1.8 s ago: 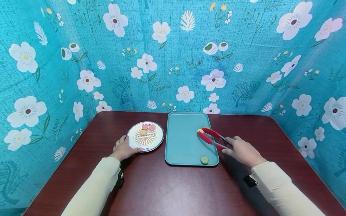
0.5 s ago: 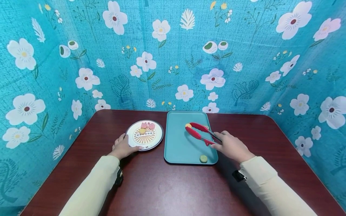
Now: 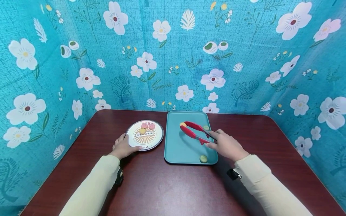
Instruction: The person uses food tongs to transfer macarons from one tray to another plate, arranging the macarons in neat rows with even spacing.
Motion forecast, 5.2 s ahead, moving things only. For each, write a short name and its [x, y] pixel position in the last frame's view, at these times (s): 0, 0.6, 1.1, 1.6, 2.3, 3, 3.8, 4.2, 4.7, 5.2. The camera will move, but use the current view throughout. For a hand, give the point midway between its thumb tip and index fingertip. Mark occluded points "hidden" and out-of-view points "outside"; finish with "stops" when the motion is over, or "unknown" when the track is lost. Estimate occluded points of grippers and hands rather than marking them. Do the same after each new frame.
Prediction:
red-tipped food tongs: [198, 133] [193, 132] [187, 132] [181, 132] [174, 131] [168, 133] [165, 135] stops
yellow macaron: [183, 125] [177, 124] [171, 125] [166, 125] [160, 125] [154, 129] [151, 130] stops
right hand: [211, 140] [205, 138] [199, 138] [193, 137] [185, 136] [178, 138] [174, 140] stops

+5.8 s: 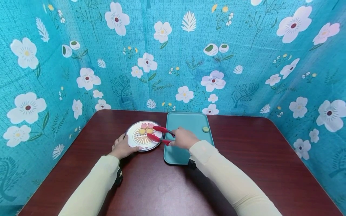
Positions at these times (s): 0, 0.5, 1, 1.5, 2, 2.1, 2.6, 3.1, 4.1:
red-tipped food tongs: [163, 136] [165, 136] [169, 136] [175, 136] [181, 135] [182, 135] [188, 137] [194, 138] [208, 145]
right hand: [173, 141] [175, 140] [181, 141] [187, 141] [193, 141] [195, 142] [201, 143] [207, 145] [222, 150]

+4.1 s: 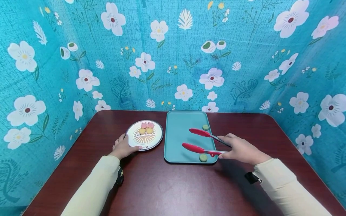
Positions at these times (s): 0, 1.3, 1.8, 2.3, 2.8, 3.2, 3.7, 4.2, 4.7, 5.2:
red-tipped food tongs: [207, 143] [222, 152] [225, 153] [226, 154] [227, 155] [228, 154] [227, 152] [223, 147] [217, 140] [212, 135]
green macaron: [203, 158] [203, 158] [203, 158] [204, 156] [205, 154] [206, 153] [205, 151] [202, 144] [197, 137] [192, 131]
right hand: [221, 148] [237, 155] [239, 157] [241, 157] [242, 158] [243, 157] [242, 156] [238, 151] [232, 143] [226, 139]

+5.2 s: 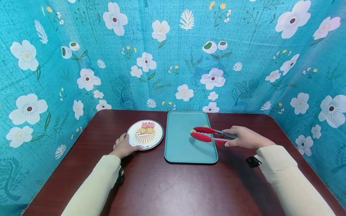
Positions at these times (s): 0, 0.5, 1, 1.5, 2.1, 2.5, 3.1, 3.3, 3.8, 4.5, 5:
red-tipped food tongs: [212, 135] [206, 133] [200, 131] [193, 130] [182, 131] [177, 131] [169, 132] [167, 132] [164, 133] [160, 135] [158, 136]
green macaron: [193, 131] [187, 128] [181, 126] [175, 126] [163, 127] [158, 128] [151, 129] [150, 130] [146, 132] [143, 135] [141, 136]
right hand: [227, 139] [221, 135] [214, 134] [207, 133] [196, 133] [190, 134] [182, 134] [180, 134] [175, 135] [170, 137] [168, 138]

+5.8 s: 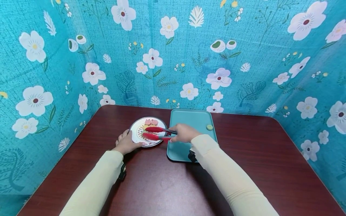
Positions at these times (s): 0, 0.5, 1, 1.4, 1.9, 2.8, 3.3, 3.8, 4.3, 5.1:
red-tipped food tongs: [162, 134] [162, 134] [164, 134] [168, 135] [174, 135] [185, 134] [195, 134] [200, 135] [206, 138] [212, 136]
right hand: [172, 137] [172, 136] [176, 136] [180, 137] [186, 138] [197, 139] [207, 138] [213, 141] [219, 144] [226, 144]

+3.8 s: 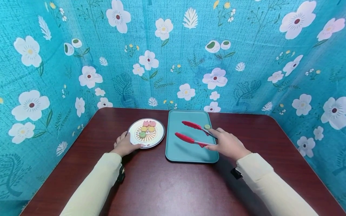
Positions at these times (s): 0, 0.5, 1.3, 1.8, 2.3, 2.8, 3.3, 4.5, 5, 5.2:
red-tipped food tongs: [197, 135] [203, 137] [209, 136] [213, 135] [217, 132] [219, 132] stops
right hand: [210, 140] [217, 143] [223, 143] [227, 142] [231, 139] [233, 138] stops

